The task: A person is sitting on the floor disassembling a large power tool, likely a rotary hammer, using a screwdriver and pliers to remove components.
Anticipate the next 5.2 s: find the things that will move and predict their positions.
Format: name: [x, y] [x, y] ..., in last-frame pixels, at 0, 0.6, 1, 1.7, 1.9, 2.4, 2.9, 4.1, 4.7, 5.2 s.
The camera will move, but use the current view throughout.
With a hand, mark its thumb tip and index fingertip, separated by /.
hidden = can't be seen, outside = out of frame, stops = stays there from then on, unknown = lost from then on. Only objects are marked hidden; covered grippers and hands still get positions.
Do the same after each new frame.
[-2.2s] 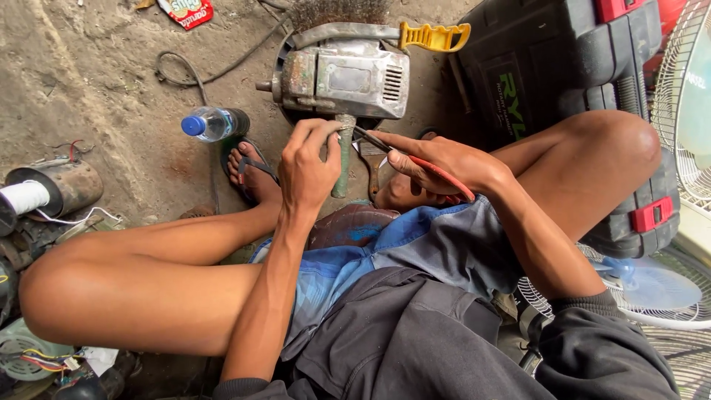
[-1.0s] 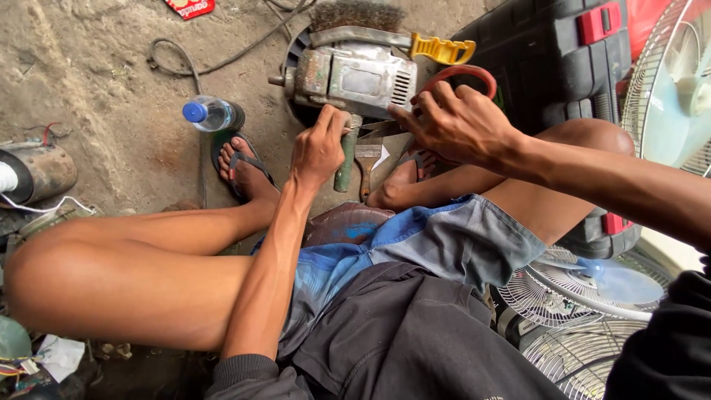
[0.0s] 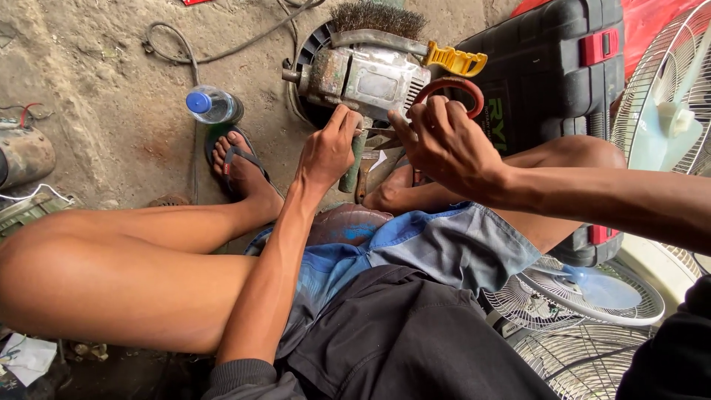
silver and green power drill: [369, 82] [360, 83] [365, 83] [368, 87] [362, 85] [357, 89] [362, 84] [369, 82] [375, 76] [388, 90]
red-handled scissors: [428, 116] [386, 70] [380, 66] [422, 117] [406, 102] [390, 85] hidden [434, 118] [432, 135] [412, 132]
left hand: [360, 127]/[358, 128] [342, 132]/[350, 123] [346, 128]/[354, 120] [343, 147]/[349, 161] [343, 146]/[347, 158] [343, 141]/[348, 155] [338, 138]/[346, 171] [338, 133]/[341, 167] [337, 130]/[346, 112] [370, 120]/[367, 128]
right hand: [419, 123]/[400, 106] [395, 97]/[374, 82] [402, 79]/[361, 98] [411, 121]/[391, 102] [397, 113]/[360, 103] [406, 101]/[355, 112] unknown

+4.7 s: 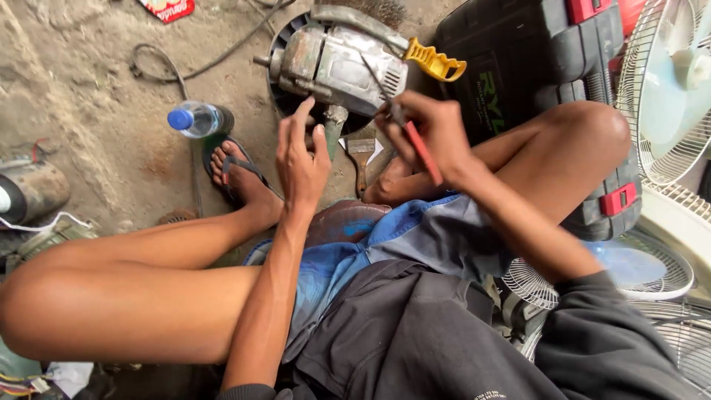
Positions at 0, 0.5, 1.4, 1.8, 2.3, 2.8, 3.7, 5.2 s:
silver and green power drill: [342, 71] [357, 83] [346, 75] [344, 77] [339, 78] [339, 81] [330, 84] [330, 81]
red-handled scissors: [404, 122] [388, 122] [389, 109] [385, 109] [386, 107] [392, 109] [395, 113] [396, 161]
left hand: [314, 131]/[321, 112] [343, 117]/[344, 124] [314, 135]/[321, 124] [326, 121]/[315, 132] [327, 135]/[328, 146] [321, 138]/[341, 142] [333, 148]/[351, 147] [339, 135]/[332, 138]
right hand: [381, 126]/[375, 114] [384, 120]/[385, 94] [378, 104]/[382, 75] [377, 105]/[381, 78] [375, 102]/[383, 80] [382, 101]/[392, 86] [376, 114]/[391, 104] [374, 160]/[387, 164]

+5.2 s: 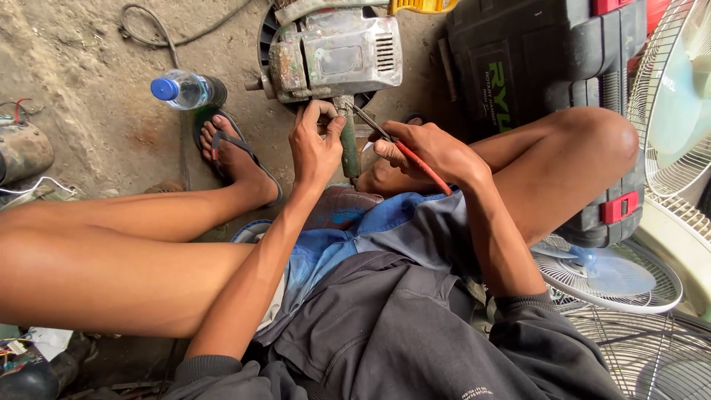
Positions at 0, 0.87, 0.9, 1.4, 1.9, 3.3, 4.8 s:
silver and green power drill: [336, 58] [346, 61] [347, 59] [341, 81] [355, 67] [344, 70] [349, 73]
red-handled scissors: [398, 147] [373, 118] [378, 117] [325, 94] [341, 166] [399, 167] [490, 109]
left hand: [341, 115]/[335, 118] [362, 147]/[358, 149] [363, 147]/[357, 146] [362, 139]/[355, 137] [336, 154]/[340, 154] [354, 110]/[291, 77] [380, 38]/outside
right hand: [375, 144]/[389, 149] [368, 131]/[392, 137] [364, 125]/[385, 131] [326, 86]/[327, 84] [355, 152]/[358, 146] [414, 133]/[386, 155] [500, 59]/[443, 76]

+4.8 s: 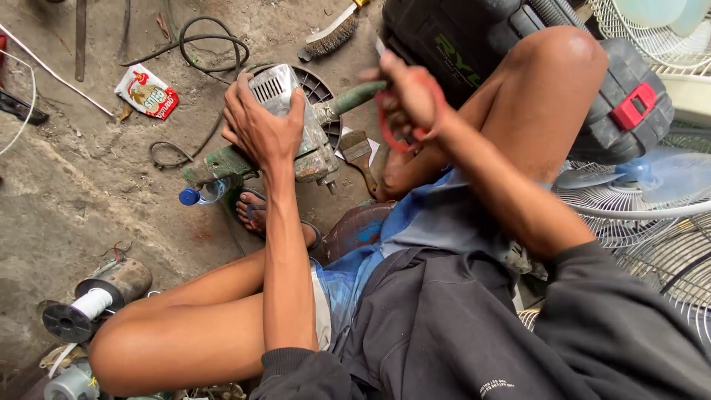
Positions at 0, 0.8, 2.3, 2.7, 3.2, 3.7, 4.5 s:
silver and green power drill: [291, 128] [291, 130] [293, 128] [281, 133] [281, 142] stops
red-handled scissors: [404, 102] [392, 80] [433, 100] [378, 116] [347, 111] stops
left hand: [301, 91]/[252, 73] [313, 109]/[304, 102] [310, 104]/[312, 79] [304, 105]/[227, 87] [304, 137]/[264, 82] [305, 134]/[267, 79] [306, 129]/[269, 76]
right hand: [385, 62]/[356, 96] [358, 84]/[385, 90] [384, 75]/[405, 82] [371, 110]/[387, 99] [360, 90]/[372, 96] [324, 145]/[340, 150] [345, 153]/[339, 162]

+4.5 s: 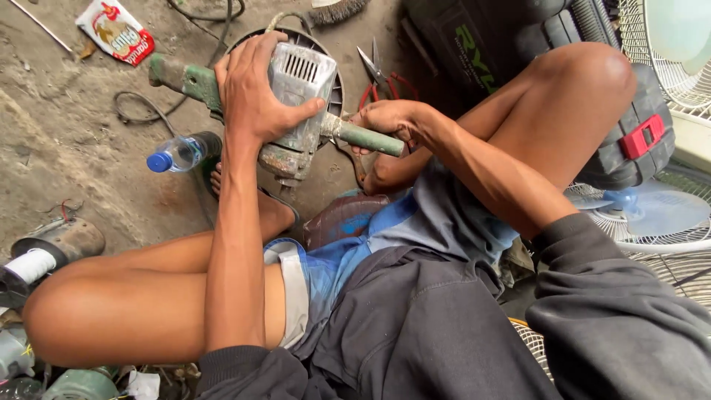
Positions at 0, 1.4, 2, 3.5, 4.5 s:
left hand: [320, 102]/[286, 34] [302, 81]/[267, 38] [292, 67]/[268, 37] [311, 71]/[302, 45] [325, 147]/[341, 147]
right hand: [354, 132]/[346, 141] [346, 113]/[335, 96] [344, 135]/[348, 101] [347, 132]/[348, 134] [356, 138]/[351, 138]

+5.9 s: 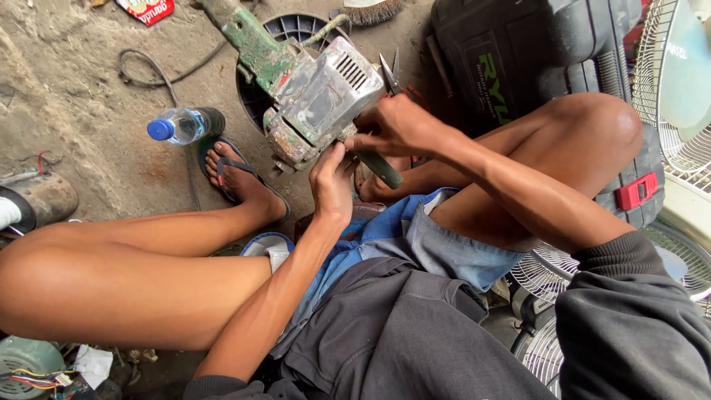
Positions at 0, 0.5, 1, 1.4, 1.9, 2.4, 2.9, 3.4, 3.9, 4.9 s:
silver and green power drill: [320, 102] [312, 73] [316, 78] [311, 63] [308, 64] [330, 61] [318, 70] [343, 47] [334, 66] [330, 61]
red-handled scissors: [398, 93] [398, 93] [398, 93] [398, 93] [398, 93] [404, 105] [447, 107] [366, 181] [361, 178] [391, 167]
left hand: [339, 140]/[346, 134] [327, 116]/[338, 123] [329, 118]/[334, 132] [319, 104]/[317, 111] [346, 149]/[315, 124] [265, 114]/[247, 89] [210, 101]/[225, 104] [326, 140]/[338, 167] [333, 145]/[349, 160] [327, 137]/[351, 164]
right hand: [350, 139]/[365, 139] [346, 117]/[345, 112] [353, 128]/[349, 122] [340, 126]/[340, 110] [414, 107]/[422, 93] [401, 110]/[423, 70] [438, 125]/[443, 116] [366, 192]/[358, 163] [344, 179]/[364, 140] [371, 171]/[375, 151]

